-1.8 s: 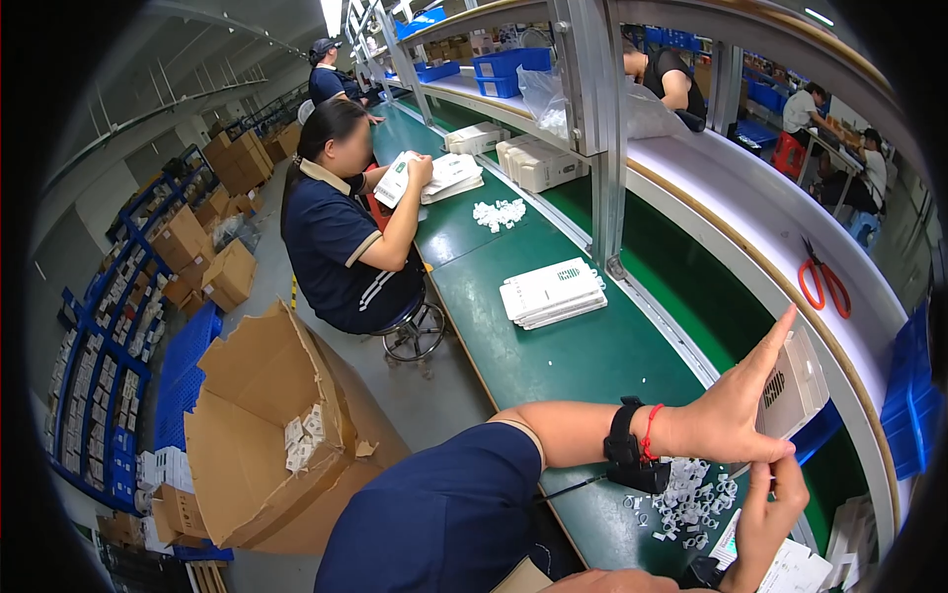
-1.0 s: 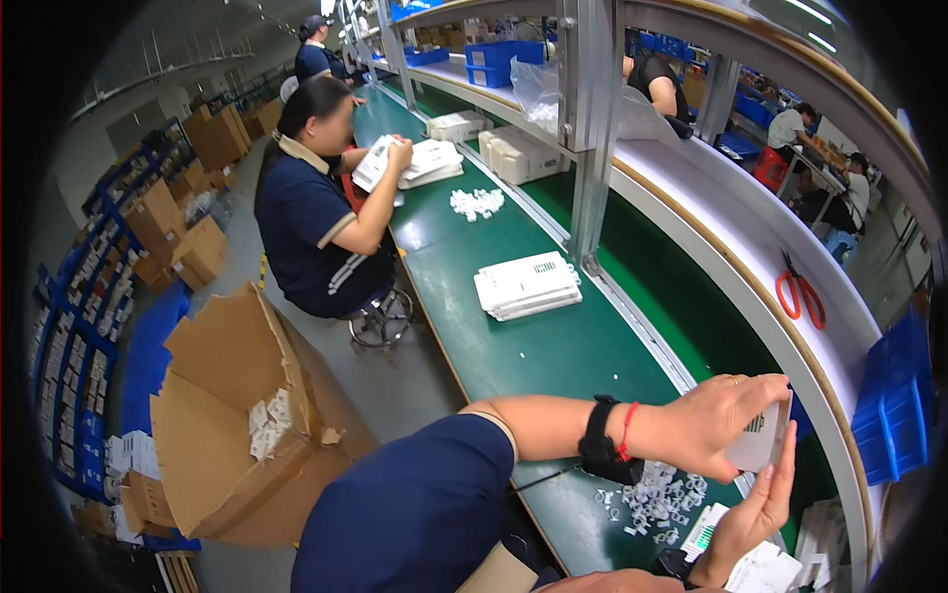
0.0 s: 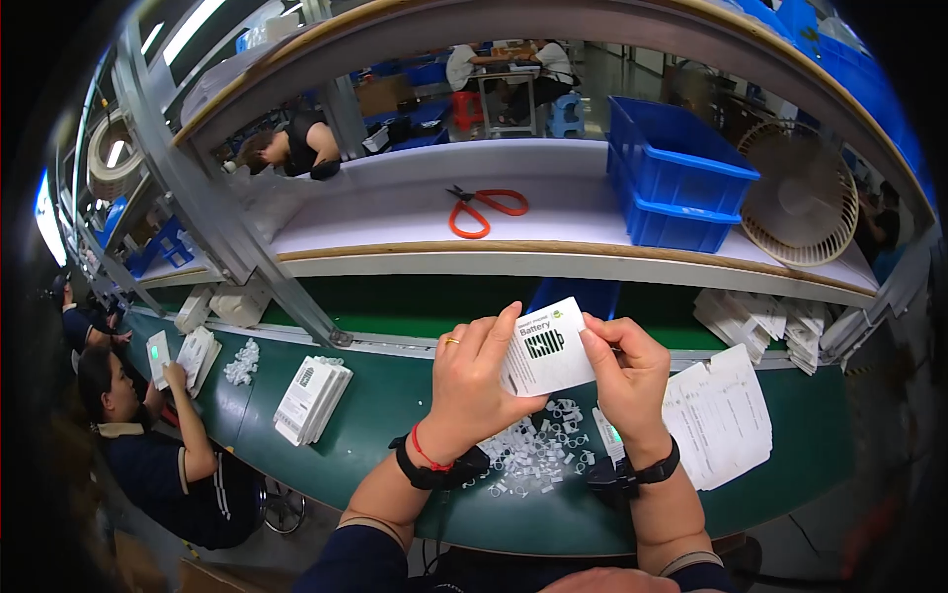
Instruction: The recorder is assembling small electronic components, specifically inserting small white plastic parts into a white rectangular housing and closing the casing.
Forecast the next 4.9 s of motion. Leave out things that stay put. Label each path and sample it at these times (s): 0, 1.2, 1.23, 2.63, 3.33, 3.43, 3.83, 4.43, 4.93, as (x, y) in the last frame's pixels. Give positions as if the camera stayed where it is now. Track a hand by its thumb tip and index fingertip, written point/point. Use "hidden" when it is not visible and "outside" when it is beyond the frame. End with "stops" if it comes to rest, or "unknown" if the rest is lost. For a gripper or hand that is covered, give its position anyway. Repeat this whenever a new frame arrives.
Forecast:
white battery packaging box: (530, 356) (302, 388) stops
white battery packaging box: (610, 436) (610, 436) (610, 436) (684, 389) (560, 394) (562, 393) (549, 366) (540, 380) (529, 385)
small white plastic hook: hidden hidden hidden (413, 385) (543, 355) (549, 355) (544, 362) (528, 352) (504, 336)
left hand: (536, 390)/(517, 306) (336, 402)/(291, 367) (337, 399)/(291, 364) (436, 394)/(422, 392) (535, 367)/(535, 361) (539, 369)/(540, 360) (544, 377)/(535, 362) (526, 361)/(522, 352) (504, 341)/(500, 340)
right hand: (581, 339)/(581, 325) (634, 355)/(634, 305) (642, 359)/(641, 311) (699, 379)/(733, 334) (574, 358)/(572, 349) (575, 355)/(576, 350) (567, 359)/(567, 357) (548, 359)/(543, 333) (534, 369)/(520, 331)

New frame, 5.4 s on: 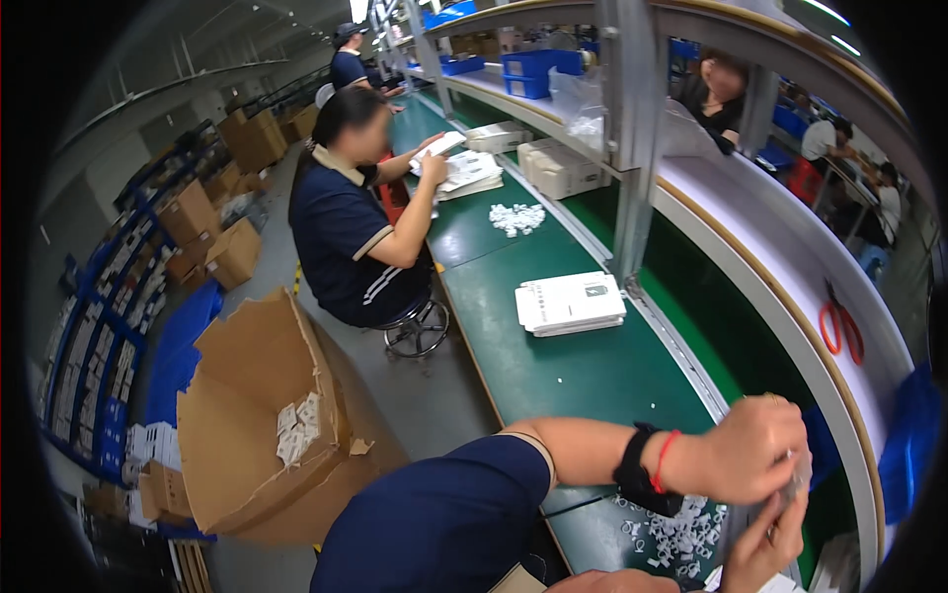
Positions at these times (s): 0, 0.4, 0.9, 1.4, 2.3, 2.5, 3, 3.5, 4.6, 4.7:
white battery packaging box: (785, 494) (750, 530) (740, 532) (763, 514) (775, 508) (766, 507) (807, 502) (797, 502) (796, 437) (796, 437)
left hand: (791, 450)/(789, 449) (770, 499)/(771, 496) (768, 550)/(827, 473) (789, 506)/(795, 478) (750, 564)/(833, 500) (758, 553)/(823, 503) (810, 498)/(775, 484) (804, 487)/(753, 488) (781, 487)/(819, 364) (780, 483)/(819, 363)
right hand: (778, 497)/(799, 464) (777, 521)/(802, 483) (793, 545)/(810, 508) (800, 542)/(809, 510) (770, 535)/(799, 484) (764, 538)/(788, 487) (776, 551)/(784, 523) (782, 526)/(777, 523) (756, 496)/(762, 479) (760, 498)/(765, 479)

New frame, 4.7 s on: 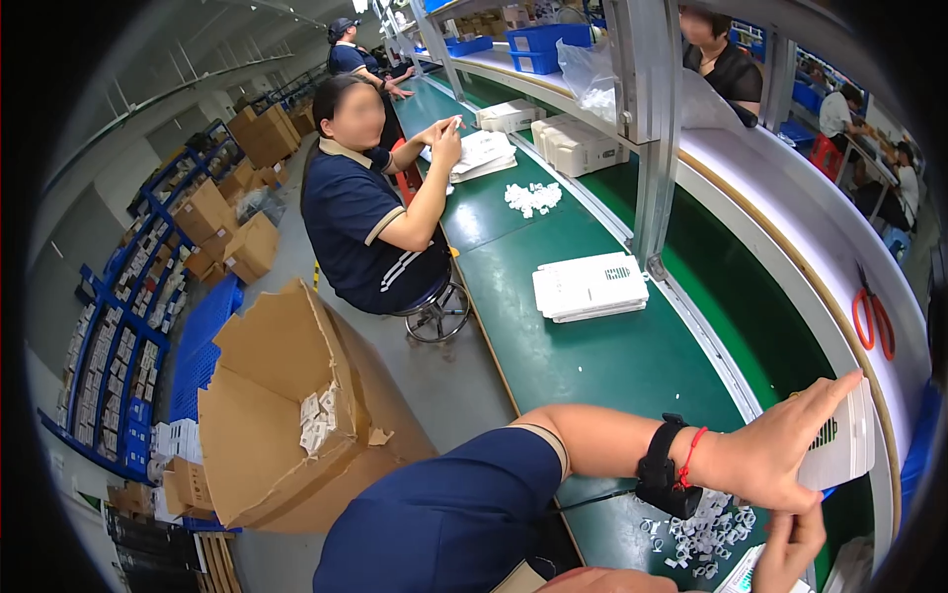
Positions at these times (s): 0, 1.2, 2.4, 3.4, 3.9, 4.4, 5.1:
white battery packaging box: (824, 443) (784, 472) (780, 483) (761, 473) (756, 469) (680, 337) (590, 272)
white battery packaging box: hidden (739, 592) (739, 592) (739, 592) (739, 592) (739, 592) (756, 569)
left hand: (803, 493)/(853, 364) (767, 510)/(853, 471) (738, 493)/(804, 420) (727, 499)/(779, 412) (726, 497)/(765, 406) (666, 376)/(674, 295) (691, 456)/(718, 444)
right hand: (782, 507)/(788, 485) (822, 489)/(832, 477) (824, 508)/(826, 509) (817, 498)/(826, 461) (799, 495)/(826, 454) (822, 508)/(879, 460) (760, 573)/(805, 562)

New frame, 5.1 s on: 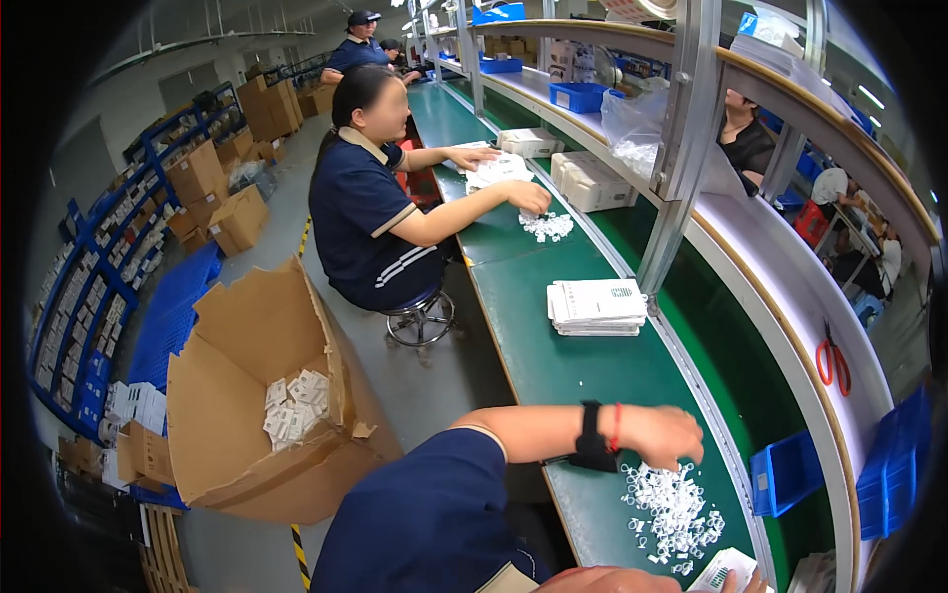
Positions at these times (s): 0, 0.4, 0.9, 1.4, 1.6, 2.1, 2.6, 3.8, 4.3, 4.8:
white battery packaging box: (723, 575) (729, 577) (738, 577) (791, 532) (780, 512) (788, 505) (786, 508) (763, 510) (780, 499) (755, 539)
small white plastic hook: hidden hidden hidden hidden hidden (791, 501) (786, 504) (793, 460) hidden hidden
left hand: (668, 469)/(692, 460) (678, 476)/(682, 478) (683, 471)/(684, 471) (702, 451)/(698, 451) (736, 448)/(742, 456) (787, 504)/(799, 507) (777, 515)/(782, 505) (788, 461)/(791, 461) (795, 469)/(792, 467) (770, 529)/(771, 519)
right hand: (727, 577)/(768, 570) outside outside (818, 532)/(833, 512) (795, 519)/(798, 499) (785, 520)/(795, 499) (784, 526)/(793, 508) (767, 514)/(784, 486) (768, 516)/(808, 473) (778, 543)/(791, 530)

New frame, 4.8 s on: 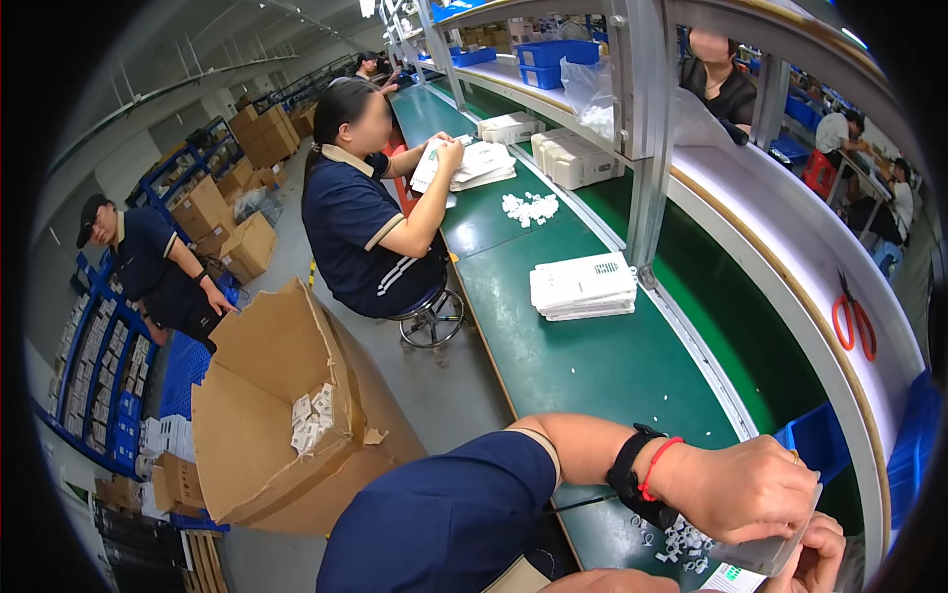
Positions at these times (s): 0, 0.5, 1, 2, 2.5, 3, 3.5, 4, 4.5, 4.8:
white battery packaging box: (767, 540) (752, 555) (740, 552) (748, 488) (804, 475) (824, 475) (811, 465) (802, 447) (802, 452) (779, 447)
small white plastic hook: hidden hidden hidden hidden hidden hidden (840, 472) (818, 446) (816, 458) (811, 466)
left hand: (782, 530)/(783, 519) (778, 550)/(778, 535) (763, 555)/(801, 504) (714, 518)/(802, 481) (790, 469)/(782, 479) (796, 473)/(790, 474) (784, 482)/(820, 413) (773, 488)/(836, 406) (767, 487)/(831, 416) (753, 492)/(841, 426)
right hand: (794, 543)/(808, 529) (785, 554)/(807, 545) (804, 583)/(827, 550) (710, 527)/(742, 489) (775, 510)/(773, 494) (790, 502)/(788, 491) (822, 500)/(815, 481) (799, 492)/(800, 468) (803, 488)/(831, 447) (795, 492)/(809, 468)

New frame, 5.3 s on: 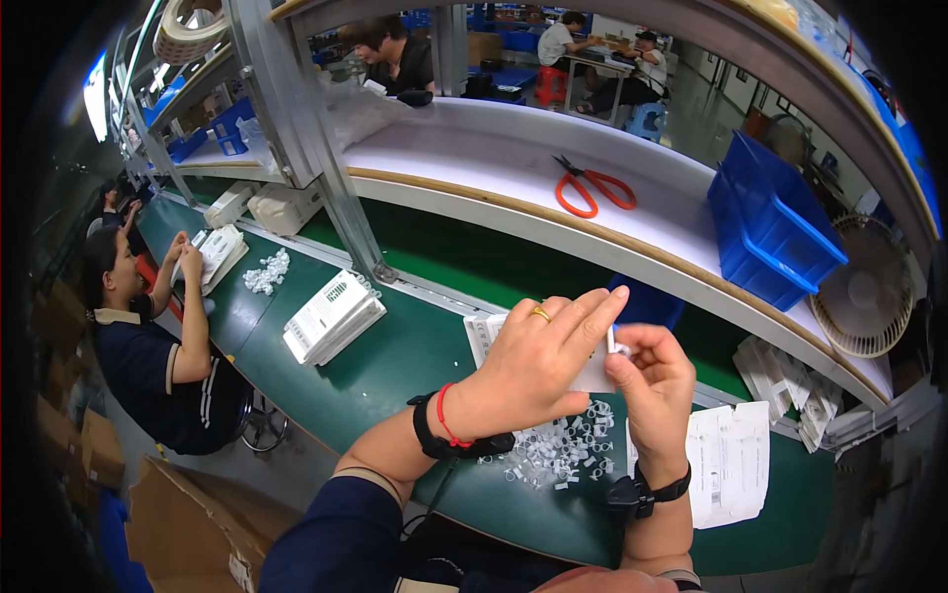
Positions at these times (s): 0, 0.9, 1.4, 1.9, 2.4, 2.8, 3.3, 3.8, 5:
white battery packaging box: (548, 351) (571, 323) (404, 304) (320, 306) stops
white battery packaging box: (636, 453) (636, 453) (636, 453) (653, 458) (664, 437) (677, 440) (690, 403) (613, 421) (602, 389)
small white plastic hook: hidden hidden hidden hidden hidden hidden (547, 381) (532, 398) (598, 368)
left hand: (575, 388)/(617, 287) (573, 365)/(580, 270) (439, 332)/(402, 256) (475, 363)/(473, 322) (535, 405)/(536, 406) (534, 392)/(532, 393) (541, 390)/(550, 384) (534, 411)/(539, 406) (599, 385)/(596, 364)
right hand: (610, 356)/(613, 341) (610, 356)/(625, 307) (690, 355)/(726, 298) (684, 430)/(701, 402) (671, 452)/(711, 419) (686, 449)/(722, 429) (715, 408)/(739, 377) (640, 393)/(636, 369) (612, 370)/(615, 364)

